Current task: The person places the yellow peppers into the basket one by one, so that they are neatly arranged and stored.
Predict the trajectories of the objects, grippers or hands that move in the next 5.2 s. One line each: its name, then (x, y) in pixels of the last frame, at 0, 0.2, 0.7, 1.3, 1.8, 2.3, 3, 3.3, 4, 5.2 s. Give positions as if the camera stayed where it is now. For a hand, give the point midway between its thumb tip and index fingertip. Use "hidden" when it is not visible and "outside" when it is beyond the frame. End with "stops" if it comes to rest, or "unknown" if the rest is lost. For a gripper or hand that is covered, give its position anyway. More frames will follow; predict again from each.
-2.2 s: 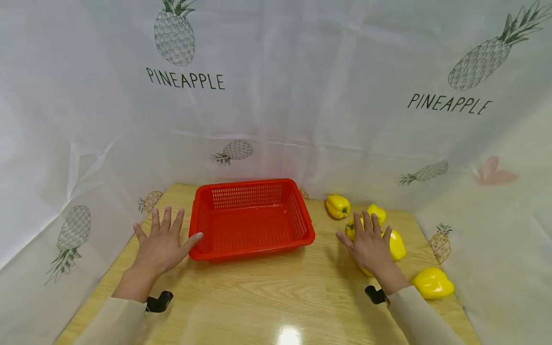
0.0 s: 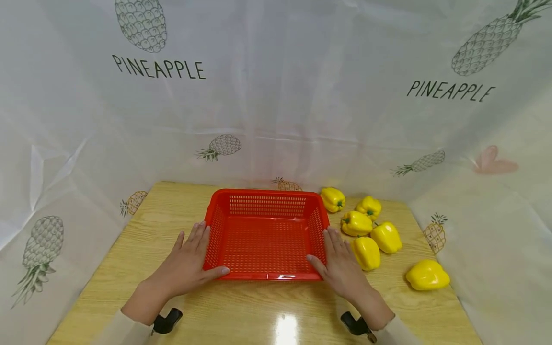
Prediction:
yellow bell pepper: (366, 253) (366, 253) (366, 253) (366, 253) (366, 253) (366, 253) (364, 250) (361, 250) (356, 248) (355, 230)
right hand: (319, 246) (316, 246) (313, 245) (346, 245) (381, 256) (375, 255) (366, 254) (364, 252) (361, 252) (360, 231)

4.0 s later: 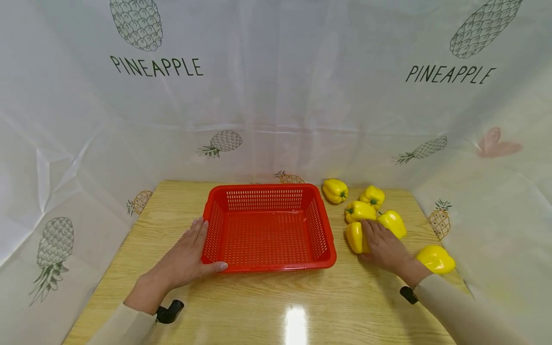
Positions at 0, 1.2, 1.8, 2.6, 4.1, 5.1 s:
yellow bell pepper: (359, 237) (357, 218) (338, 190) (251, 192) (233, 216) (236, 216)
right hand: (365, 242) (363, 221) (345, 192) (253, 193) (233, 219) (237, 221)

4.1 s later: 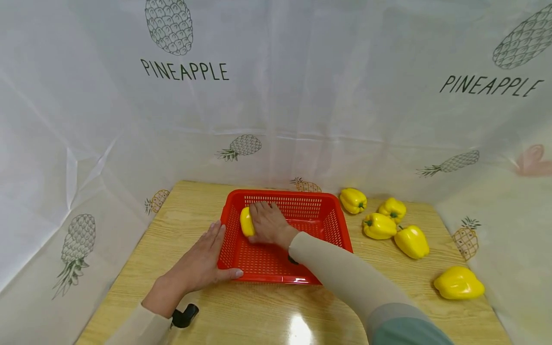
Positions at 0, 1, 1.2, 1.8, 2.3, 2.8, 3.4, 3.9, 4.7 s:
yellow bell pepper: (458, 284) (458, 284) (458, 284) (458, 284) (458, 284) (458, 284) (458, 284) (463, 281) (416, 269)
right hand: (249, 224) (253, 226) (252, 226) (278, 209) (346, 200) (416, 240) (458, 274) (458, 281) (410, 269)

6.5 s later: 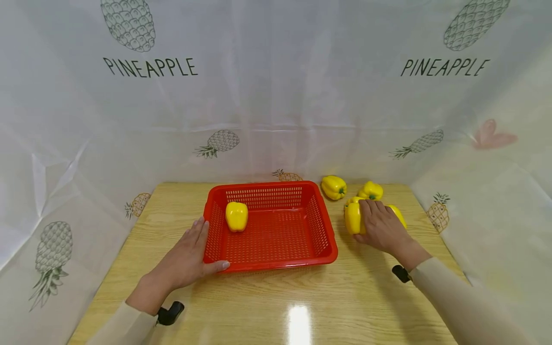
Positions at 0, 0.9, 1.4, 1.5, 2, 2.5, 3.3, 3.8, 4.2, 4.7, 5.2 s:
yellow bell pepper: (356, 218) (340, 194) (284, 183) (277, 187) (265, 207) (263, 214) stops
right hand: (362, 222) (343, 195) (286, 184) (279, 189) (265, 209) (263, 217) stops

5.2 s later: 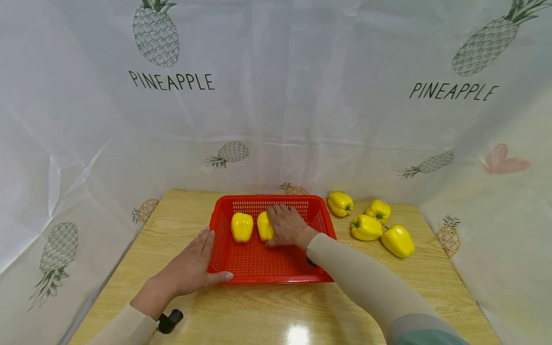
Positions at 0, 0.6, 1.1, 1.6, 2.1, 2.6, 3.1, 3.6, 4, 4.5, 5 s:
yellow bell pepper: (398, 241) (398, 241) (398, 241) (398, 241) (398, 241) (399, 241) (398, 241) (399, 242) (396, 252) (382, 259) (381, 258)
right hand: (267, 229) (278, 220) (302, 207) (358, 210) (391, 229) (397, 236) (396, 240) (400, 243) (400, 254) (390, 265) (387, 265)

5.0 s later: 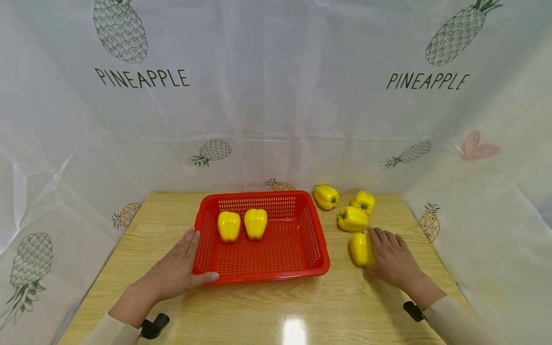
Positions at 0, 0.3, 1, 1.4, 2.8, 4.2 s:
yellow bell pepper: (364, 249) (363, 248) (361, 247) (358, 243) (293, 209) (284, 222)
right hand: (371, 254) (367, 252) (366, 252) (364, 249) (298, 213) (287, 225)

